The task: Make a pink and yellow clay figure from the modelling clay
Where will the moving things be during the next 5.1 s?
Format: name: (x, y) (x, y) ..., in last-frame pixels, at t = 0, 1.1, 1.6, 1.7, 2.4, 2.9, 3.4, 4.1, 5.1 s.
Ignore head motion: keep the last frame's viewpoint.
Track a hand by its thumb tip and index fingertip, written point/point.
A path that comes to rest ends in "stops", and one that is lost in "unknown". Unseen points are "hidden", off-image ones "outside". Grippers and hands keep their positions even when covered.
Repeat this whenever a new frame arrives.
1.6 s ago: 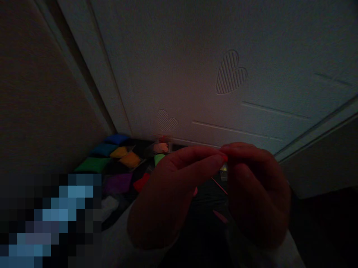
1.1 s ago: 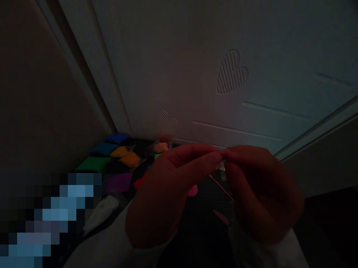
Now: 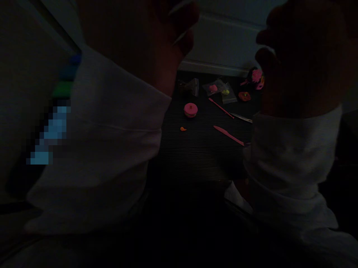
small red and orange clay candle: hidden hidden hidden hidden hidden (214, 68) (215, 80) stops
left hand: outside (188, 30)/(198, 33) (185, 14)/(195, 29) (186, 9)/(196, 29) (204, 45)/(209, 51) (212, 66)/(216, 70) (214, 79)/(216, 81) (213, 83)/(214, 80) (211, 85)/(212, 82)
right hand: outside (207, 140)/(205, 132) unknown

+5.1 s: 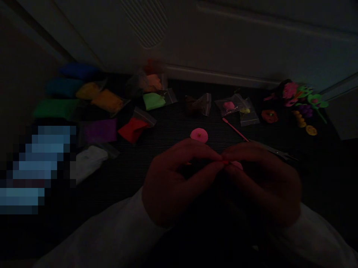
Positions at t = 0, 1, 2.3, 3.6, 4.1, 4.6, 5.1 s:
left hand: (220, 167)/(222, 162) (216, 168)/(220, 162) (215, 161)/(218, 157) (215, 163)/(217, 160) (218, 165)/(221, 162) (219, 165)/(224, 164) (220, 172)/(226, 166)

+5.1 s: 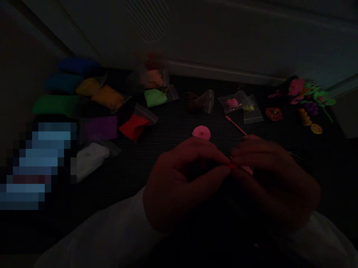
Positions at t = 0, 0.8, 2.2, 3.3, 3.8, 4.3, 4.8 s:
small red and orange clay candle: (232, 166) (232, 165) (236, 177) (237, 181) (236, 175) (233, 173) (232, 172)
left hand: (224, 171)/(230, 165) (223, 172)/(230, 167) (233, 180)/(240, 176) (232, 184)/(237, 180) (231, 179)/(237, 175) (231, 175)/(231, 170) (231, 175)/(230, 173)
right hand: (233, 175)/(234, 163) (233, 175)/(234, 163) (240, 179)/(236, 165) (240, 187)/(235, 172) (236, 186)/(238, 170) (237, 184)/(237, 175) (237, 185)/(236, 173)

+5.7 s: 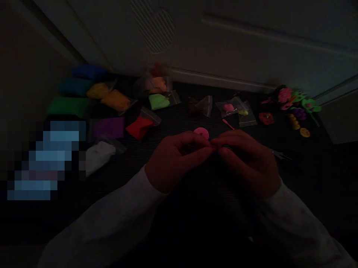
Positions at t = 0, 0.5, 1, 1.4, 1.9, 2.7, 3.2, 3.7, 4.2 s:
pink and yellow clay cake: (201, 133) (201, 133) (201, 133) (201, 133) (201, 133) (206, 137) (207, 138) (208, 141) (209, 145)
small red and orange clay candle: (214, 147) (216, 149) (218, 150) (218, 150) (229, 138) (225, 139) (226, 148) (231, 142) (231, 142)
left hand: (214, 152)/(213, 150) (213, 147)/(214, 148) (219, 151)/(220, 151) (218, 149)/(217, 150) (196, 134)/(191, 128) (213, 140)/(203, 126) (218, 154)/(209, 127) (225, 159)/(215, 128) (226, 160)/(216, 135)
right hand: (220, 155)/(212, 143) (219, 157)/(216, 148) (221, 158)/(218, 147) (221, 158)/(219, 150) (230, 143)/(230, 137) (226, 144)/(225, 138) (231, 158)/(231, 150) (237, 145)/(238, 139) (236, 144)/(236, 138)

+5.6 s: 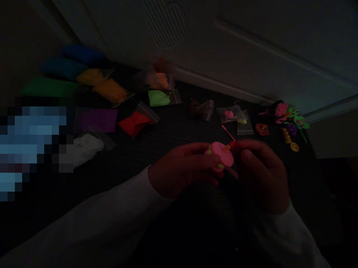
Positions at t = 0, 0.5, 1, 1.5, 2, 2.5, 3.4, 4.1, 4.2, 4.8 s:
pink and yellow clay cake: (220, 156) (213, 150) (219, 154) (220, 154) (220, 155) (214, 148) (215, 148) (250, 137) (276, 128) hidden
small red and orange clay candle: (230, 145) (232, 151) (236, 159) (237, 160) (237, 160) (225, 145) (217, 136) (257, 112) hidden hidden
left hand: (221, 157)/(225, 149) (220, 169)/(215, 135) (221, 168)/(225, 141) (220, 169)/(224, 142) (221, 169)/(226, 142) (219, 161)/(214, 133) (204, 140)/(215, 139) (230, 82)/(227, 83) unknown
right hand: (242, 154)/(238, 146) (237, 163)/(243, 147) (238, 172)/(244, 152) (239, 170)/(239, 156) (238, 170)/(239, 159) (246, 166)/(257, 142) (215, 165)/(223, 137) (253, 162)/(262, 114) (285, 162)/(296, 93) unknown

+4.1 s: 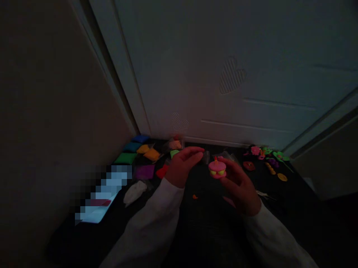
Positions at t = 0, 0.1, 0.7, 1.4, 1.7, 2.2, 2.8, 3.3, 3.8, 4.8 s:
pink and yellow clay cake: (218, 170) (220, 165) (224, 146) (225, 153) (230, 156) (229, 155) (228, 158) (227, 157) (229, 158) (230, 159)
small red and orange clay candle: (216, 160) (218, 155) (222, 134) (217, 143) (220, 145) (218, 146) (215, 150) (215, 151) (216, 153) (217, 153)
left hand: (203, 153)/(204, 152) (205, 145)/(205, 144) (201, 132)/(204, 127) (211, 149)/(216, 136) (214, 152)/(219, 141) (217, 151)/(220, 144) (210, 155)/(215, 139) (211, 156)/(214, 143) (210, 154)/(213, 147) (206, 158)/(212, 148)
right hand: (219, 180)/(219, 160) (222, 176)/(221, 154) (228, 157)/(228, 131) (231, 163)/(227, 134) (230, 163)/(225, 136) (236, 160)/(225, 136) (234, 167)/(225, 139) (241, 162)/(226, 141) (242, 163)/(226, 142) (239, 167)/(225, 144)

